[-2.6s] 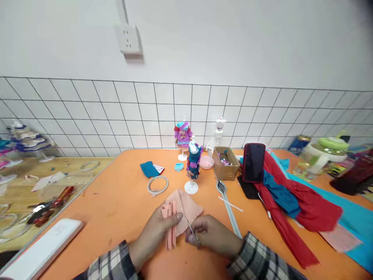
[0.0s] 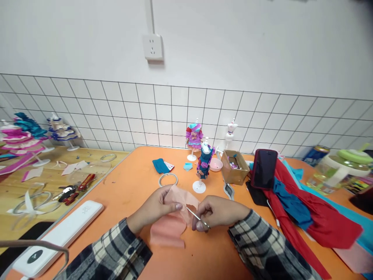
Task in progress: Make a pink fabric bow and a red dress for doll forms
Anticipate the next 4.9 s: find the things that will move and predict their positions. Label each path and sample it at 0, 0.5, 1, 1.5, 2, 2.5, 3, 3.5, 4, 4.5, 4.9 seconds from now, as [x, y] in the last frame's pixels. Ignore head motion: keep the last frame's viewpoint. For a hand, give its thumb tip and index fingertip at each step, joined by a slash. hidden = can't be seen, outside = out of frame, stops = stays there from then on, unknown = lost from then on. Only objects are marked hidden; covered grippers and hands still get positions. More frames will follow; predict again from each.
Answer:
small metal scissors: [198, 218] [198, 219] [197, 221] [197, 217] [193, 224] [190, 222] [187, 224] [189, 225] [188, 226] [189, 227] [190, 221]
large pink fabric piece: [175, 214] [175, 222] [175, 228] [175, 222] [175, 226] [173, 229] [173, 232] [174, 233] [175, 235] [175, 237] [176, 234]
left hand: [182, 205]/[179, 197] [181, 208]/[177, 174] [182, 213]/[181, 200] [176, 200]/[180, 194] [166, 209]/[180, 194] [169, 207]/[180, 196] [176, 212]/[175, 210] [178, 217]/[177, 215] [179, 219]/[177, 221] [182, 224]/[180, 226] [174, 209]/[178, 207]
right hand: [195, 231]/[193, 231] [199, 235]/[191, 233] [198, 237]/[192, 237] [200, 233]/[191, 234] [196, 242]/[187, 244] [189, 236]/[181, 238] [189, 241]/[176, 242] [190, 235]/[181, 244] [191, 238]/[181, 246] [192, 243]/[186, 249] [190, 235]/[185, 237]

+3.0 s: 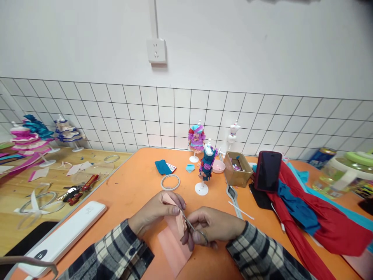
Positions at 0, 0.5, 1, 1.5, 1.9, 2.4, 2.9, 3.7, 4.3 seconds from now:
large pink fabric piece: [176, 233] [177, 235] [178, 237] [178, 239] [179, 235] [179, 237] [180, 239] [181, 239] [182, 243]
left hand: [179, 213]/[178, 212] [181, 218]/[180, 216] [183, 221]/[180, 223] [186, 226]/[183, 228] [178, 210]/[181, 208] [180, 215]/[179, 216] [183, 217]/[181, 220] [181, 208]/[182, 211] [183, 215]/[185, 216]
right hand: [193, 243]/[179, 244] [194, 237]/[184, 246] [194, 241]/[184, 248] [196, 245]/[189, 251] [194, 237]/[188, 239] [196, 242]/[189, 243] [194, 239]/[189, 245] [195, 233]/[189, 241] [195, 235]/[193, 241]

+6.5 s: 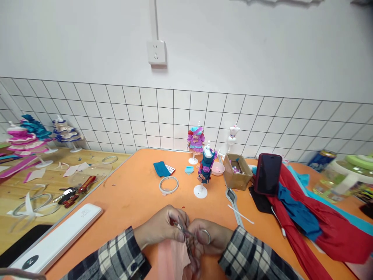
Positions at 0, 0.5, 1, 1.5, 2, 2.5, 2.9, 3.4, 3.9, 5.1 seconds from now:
small metal scissors: [189, 236] [205, 211] [221, 213] [220, 214] [223, 213] stops
large pink fabric piece: [176, 257] [184, 232] [186, 247] [203, 238] [195, 236] [179, 221] stops
small pink fabric piece: hidden hidden hidden [178, 251] [175, 221] [161, 201] [164, 203] [164, 194] [166, 193] [173, 198]
thin white tape roll: [168, 184] [168, 184] [168, 184] [168, 184] [168, 184] [168, 184] [168, 184] [168, 184] [168, 184] [159, 189]
left hand: [185, 240]/[184, 238] [184, 204]/[188, 208] [181, 218]/[191, 214] [171, 255]/[180, 239] [164, 214]/[170, 213] [152, 206]/[157, 196] [155, 209]/[159, 208] [166, 203]/[165, 194] [157, 185]/[166, 176] [159, 194]/[157, 193]
right hand: [201, 235]/[189, 259] [210, 220]/[202, 216] [221, 225]/[220, 217] [224, 228]/[219, 213] [200, 243]/[196, 236] [175, 190]/[168, 187] [168, 189]/[167, 192] [184, 185]/[175, 190] [270, 149]/[259, 150] [170, 210]/[172, 201]

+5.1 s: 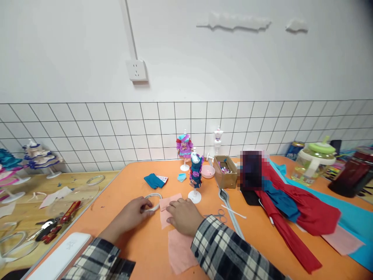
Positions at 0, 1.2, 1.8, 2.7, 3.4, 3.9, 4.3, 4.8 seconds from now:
large pink fabric piece: [181, 250] [190, 230] [197, 226] stops
small pink fabric piece: [168, 208] [168, 192] stops
thin white tape roll: [152, 202] [162, 197] stops
white tape strip: [234, 212] [234, 212] [234, 212] [234, 212] [219, 208] [198, 228] [195, 234] hidden
left hand: [154, 208]/[152, 207] [167, 212]/[168, 213] [178, 231]/[180, 232] [178, 231]/[181, 233] [182, 225]/[189, 214] [188, 229]/[193, 231] [195, 235]/[194, 241] [174, 207]/[174, 216]
right hand: [167, 222]/[167, 212] [210, 210]/[208, 210] [239, 209]/[236, 210] [239, 198]/[239, 197] [219, 209]/[217, 211] [201, 228]/[199, 229] [203, 235]/[197, 235] [225, 199]/[225, 202]

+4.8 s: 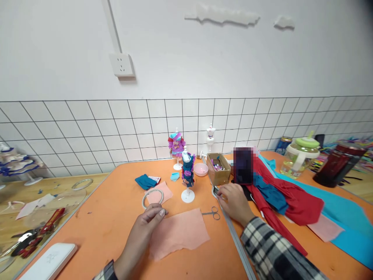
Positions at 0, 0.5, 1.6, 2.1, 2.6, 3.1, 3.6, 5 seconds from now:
large pink fabric piece: [181, 233] [181, 233] [181, 233] [195, 234] [193, 238] [193, 230] [189, 219] [185, 220]
left hand: [165, 210]/[166, 219] [173, 218]/[170, 228] [177, 222]/[174, 232] [184, 241]/[182, 249] [185, 252]/[185, 259] [186, 257]/[182, 262] [185, 235]/[186, 243] [185, 238]/[169, 240]
right hand: [218, 198]/[217, 201] [221, 200]/[222, 205] [223, 199]/[223, 201] [220, 201]/[220, 205] [224, 197]/[224, 198] [221, 203]/[221, 207] [220, 199]/[215, 192] [190, 240]/[185, 242]

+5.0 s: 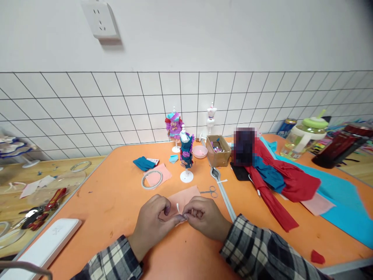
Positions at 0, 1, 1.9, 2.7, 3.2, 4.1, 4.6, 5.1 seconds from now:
white tape strip: [178, 210] [180, 209] [184, 210] [188, 196] [227, 158] [228, 145] [229, 145] [219, 146]
left hand: [183, 214]/[167, 216] [182, 213]/[170, 219] [181, 214]/[179, 213] [171, 193]/[174, 187] [170, 192]/[175, 192] [169, 195]/[175, 194] [171, 196]/[170, 189] [172, 197]/[172, 190]
right hand: [187, 216]/[183, 217] [185, 216]/[184, 217] [186, 205]/[188, 207] [194, 195]/[196, 199] [229, 159]/[229, 160] [232, 151]/[226, 142] [230, 147]/[227, 145] [223, 148]/[219, 145]

